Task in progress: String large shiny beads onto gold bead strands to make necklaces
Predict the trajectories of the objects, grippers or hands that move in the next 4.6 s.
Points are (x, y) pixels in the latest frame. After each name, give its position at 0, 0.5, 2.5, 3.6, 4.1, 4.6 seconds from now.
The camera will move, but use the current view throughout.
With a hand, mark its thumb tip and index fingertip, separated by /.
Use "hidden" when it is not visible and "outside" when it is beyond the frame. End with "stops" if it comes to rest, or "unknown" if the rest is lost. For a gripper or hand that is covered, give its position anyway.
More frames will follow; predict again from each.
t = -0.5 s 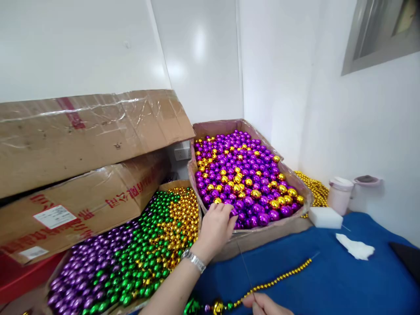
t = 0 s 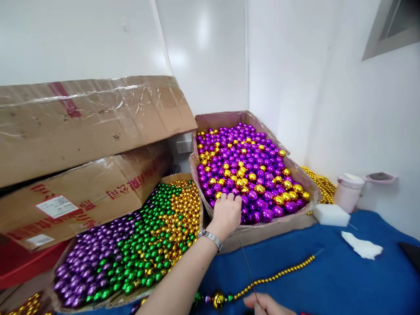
long beading needle: hidden (253, 274) hidden hidden outside (213, 255)
large shiny purple bead: hidden hidden (199, 260) (180, 301) outside (230, 297)
left hand: (239, 210)/(239, 205) (243, 209)/(237, 203) (193, 255)/(196, 251) (178, 301)/(180, 283) (178, 302)/(188, 287) (165, 253)/(163, 248)

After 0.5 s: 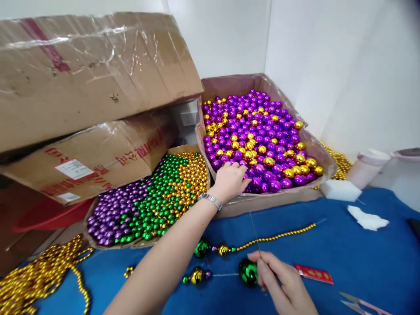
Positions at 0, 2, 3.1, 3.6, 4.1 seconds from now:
long beading needle: (255, 233) hidden hidden (215, 273) (218, 215)
large shiny purple bead: hidden (204, 219) (188, 248) (204, 263) (234, 249)
left hand: (249, 179)/(243, 173) (199, 215)/(201, 212) (186, 248)/(188, 235) (186, 249)/(195, 239) (173, 213)/(171, 209)

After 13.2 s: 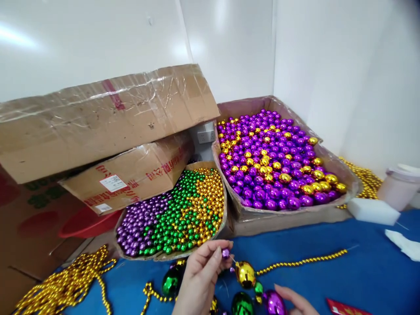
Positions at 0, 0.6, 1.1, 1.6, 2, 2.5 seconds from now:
bead necklace with gold strand ends: (236, 284) (240, 288) (216, 284) (217, 289) (213, 292) (215, 293)
long beading needle: (233, 259) (237, 262) (264, 272) (292, 283) (317, 292) (376, 240)
left hand: (223, 248)/(228, 245) (225, 248)/(231, 244) (267, 281)/(267, 283) (294, 273)/(301, 278) outside/(277, 295) outside/(230, 303)

